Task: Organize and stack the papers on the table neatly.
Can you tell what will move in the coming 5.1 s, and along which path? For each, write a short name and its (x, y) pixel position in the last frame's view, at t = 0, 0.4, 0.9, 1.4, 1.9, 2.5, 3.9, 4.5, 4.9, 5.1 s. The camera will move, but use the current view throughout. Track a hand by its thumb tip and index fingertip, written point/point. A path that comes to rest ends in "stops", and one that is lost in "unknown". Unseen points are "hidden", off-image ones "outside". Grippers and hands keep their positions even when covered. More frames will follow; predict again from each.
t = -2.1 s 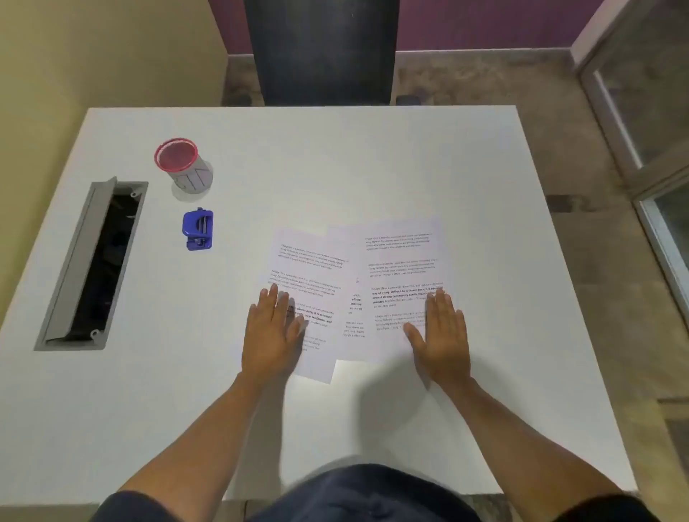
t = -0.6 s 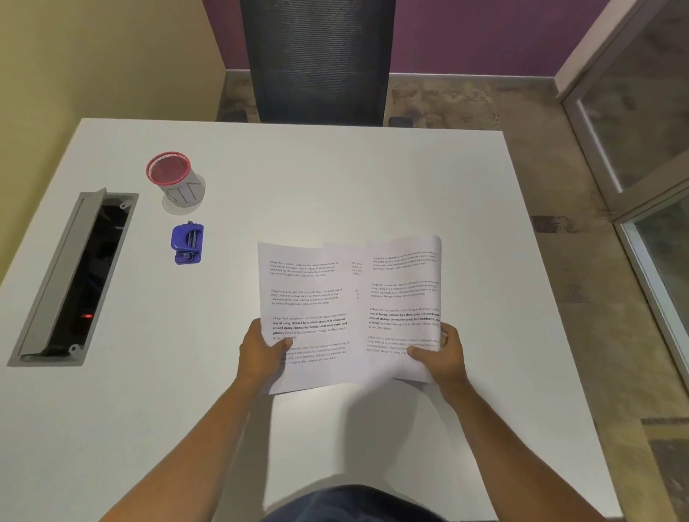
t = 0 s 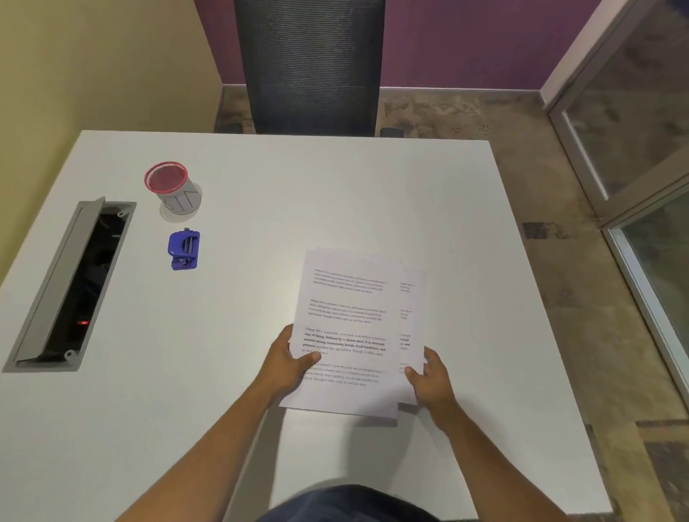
stack of printed white papers: (355, 334) (367, 338) (363, 332) (357, 343) (362, 310) (359, 303) (361, 307) (358, 275) (360, 285) (366, 300)
left hand: (321, 355)/(310, 330) (338, 351)/(328, 337) (328, 347)/(306, 335) (333, 354)/(320, 347) (327, 327)/(319, 306) (324, 300)/(296, 264) (319, 314)/(318, 300) (325, 302)/(317, 280) (316, 314)/(309, 291) (291, 311)/(287, 294)
right hand: (406, 369)/(414, 350) (401, 373)/(409, 358) (400, 370)/(403, 351) (387, 374)/(388, 364) (398, 342)/(401, 323) (398, 309)/(409, 278) (397, 321)/(400, 299) (413, 338)/(417, 314) (417, 334)/(418, 314) (429, 331)/(428, 314)

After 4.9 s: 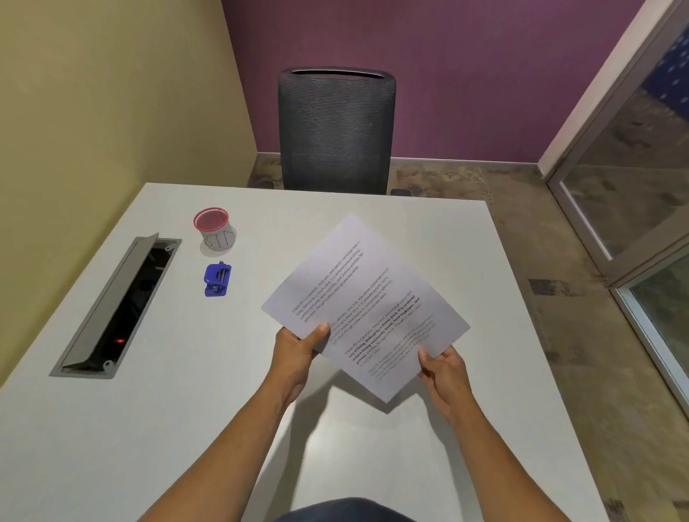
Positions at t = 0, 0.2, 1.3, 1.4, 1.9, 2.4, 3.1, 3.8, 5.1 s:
stack of printed white papers: (367, 307) (372, 321) (360, 332) (360, 325) (360, 332) (376, 320) (379, 309) (363, 323) (353, 299)
left hand: (329, 325)/(324, 306) (308, 323)/(306, 309) (304, 338)/(306, 336) (304, 333)/(306, 330) (303, 337)/(304, 329) (308, 308)/(309, 300) (311, 342)/(304, 328) (325, 319)/(322, 302) (320, 314)/(314, 296)
right hand: (417, 354)/(418, 338) (427, 353)/(427, 338) (415, 350)/(415, 345) (417, 344)/(417, 340) (416, 350)/(417, 339) (429, 340)/(450, 340) (416, 320)/(419, 303) (398, 325)/(400, 307) (415, 347)/(416, 331)

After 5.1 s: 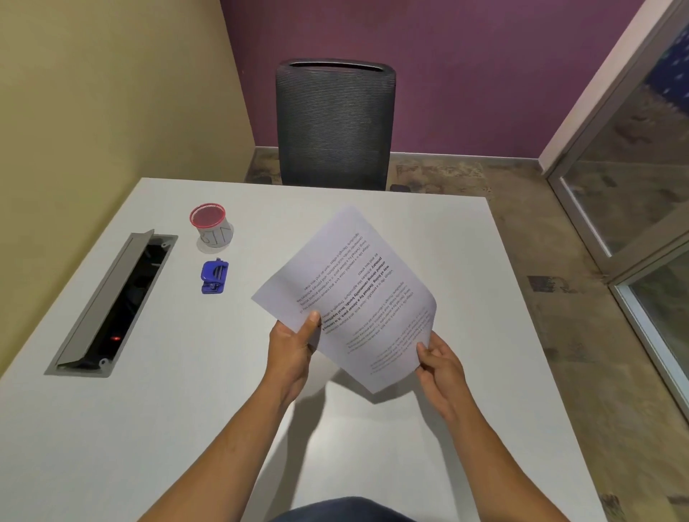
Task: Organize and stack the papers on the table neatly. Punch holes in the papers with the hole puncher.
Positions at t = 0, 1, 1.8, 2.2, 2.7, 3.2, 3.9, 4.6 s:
stack of printed white papers: (352, 298) (367, 314) (371, 316) (379, 308) (358, 305) (350, 313) (354, 327) (356, 330)
blue hole puncher: (214, 276) (214, 276) (214, 276) (214, 276) (214, 276) (214, 276) (216, 266) (261, 287)
left hand: (318, 314)/(312, 296) (299, 317)/(296, 301) (305, 321)/(304, 321) (311, 342)/(308, 331) (314, 314)/(312, 301) (316, 310)/(313, 298) (225, 264)/(218, 265) (255, 285)/(255, 288)
right hand: (414, 347)/(416, 330) (432, 325)/(437, 309) (426, 351)/(445, 348) (418, 327)/(424, 323) (397, 316)/(402, 304) (387, 321)/(387, 308) (383, 318)/(383, 311) (385, 316)/(388, 313)

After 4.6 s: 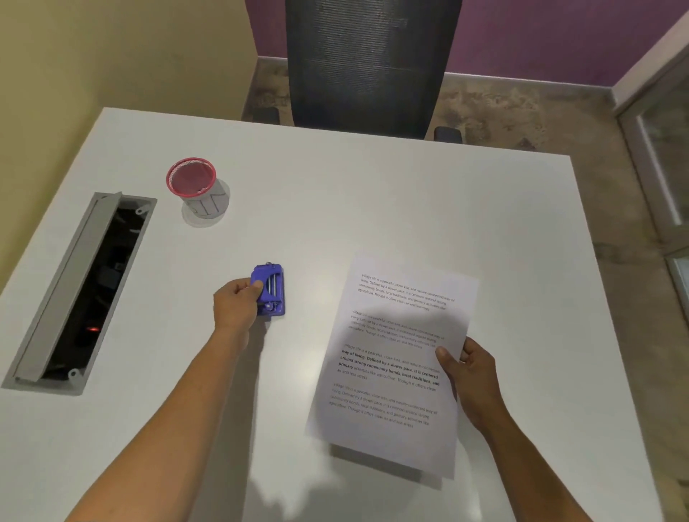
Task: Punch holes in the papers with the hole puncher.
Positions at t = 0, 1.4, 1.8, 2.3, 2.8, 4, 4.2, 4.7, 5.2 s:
stack of printed white papers: (394, 360) (413, 361) (405, 355) (401, 354) (401, 353) (401, 351) (402, 351) (402, 351) (421, 354)
blue hole puncher: (267, 290) (346, 338) (346, 338) (346, 338) (345, 338) (344, 339) (344, 338) (345, 338) (336, 342)
left hand: (259, 284)/(259, 290) (341, 333)/(339, 335) (341, 333)/(338, 334) (343, 334)/(337, 334) (344, 334)/(337, 334) (341, 335)/(327, 342) (340, 335)/(328, 342) (344, 335)/(334, 340) (332, 338)/(323, 347)
right hand: (437, 348)/(438, 336) (453, 350)/(452, 339) (444, 344)/(442, 332) (440, 343)/(439, 332) (439, 342)/(438, 330) (441, 338)/(440, 328) (440, 338)/(439, 329) (440, 340)/(438, 331) (460, 343)/(458, 337)

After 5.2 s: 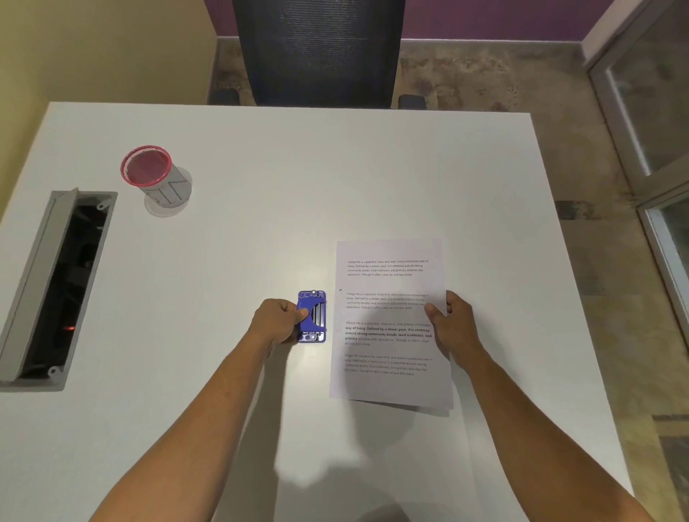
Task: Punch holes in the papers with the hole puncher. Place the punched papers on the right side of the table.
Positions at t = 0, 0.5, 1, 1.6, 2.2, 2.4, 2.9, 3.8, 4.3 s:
stack of printed white papers: (391, 319) (400, 332) (405, 340) (457, 305) (501, 212) (500, 192) (496, 172) (500, 165) (499, 164)
blue hole puncher: (311, 316) (297, 323) stops
left hand: (304, 312)/(295, 321) (291, 320)/(281, 327) (344, 308)/(333, 298) (424, 297)/(418, 281) (481, 198)/(469, 185) (481, 179)/(468, 167) (482, 158)/(470, 144) (476, 159)/(463, 149) (450, 225)/(439, 216)
right hand: (427, 304)/(425, 298) (441, 320)/(437, 310) (450, 331)/(446, 317) (505, 318)/(506, 305) (539, 217)/(543, 205) (537, 195)/(543, 184) (533, 173)/(539, 158) (548, 166)/(545, 165) (492, 228)/(496, 220)

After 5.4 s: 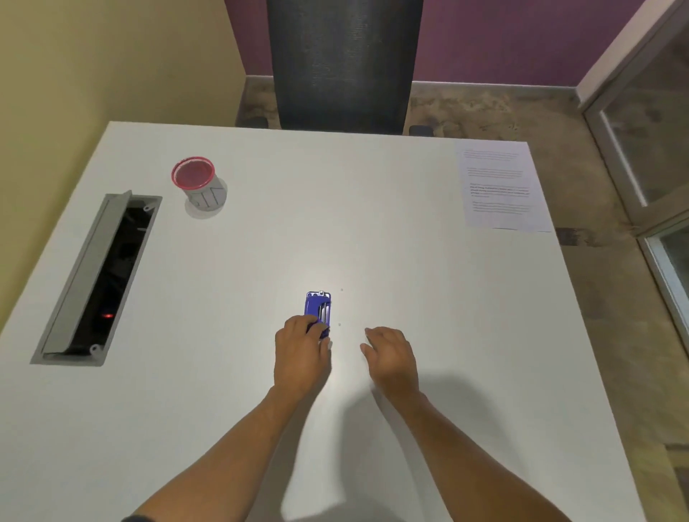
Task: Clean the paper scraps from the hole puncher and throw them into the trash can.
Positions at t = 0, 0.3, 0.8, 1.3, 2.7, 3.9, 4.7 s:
tiny paper scrap: (341, 290) (341, 290) (341, 290) (341, 290) hidden hidden (393, 303)
left hand: (324, 349)/(323, 339) (322, 338)/(322, 330) (320, 333)/(320, 326) (327, 319)/(328, 314) (339, 287)/(335, 291) (340, 288)/(340, 293) (388, 303)/(394, 304)
right hand: (367, 345)/(368, 337) (348, 333)/(349, 334) (355, 342)/(347, 336) (366, 321)/(361, 322) (412, 294)/(396, 281) (410, 293)/(388, 283) (408, 296)/(386, 289)

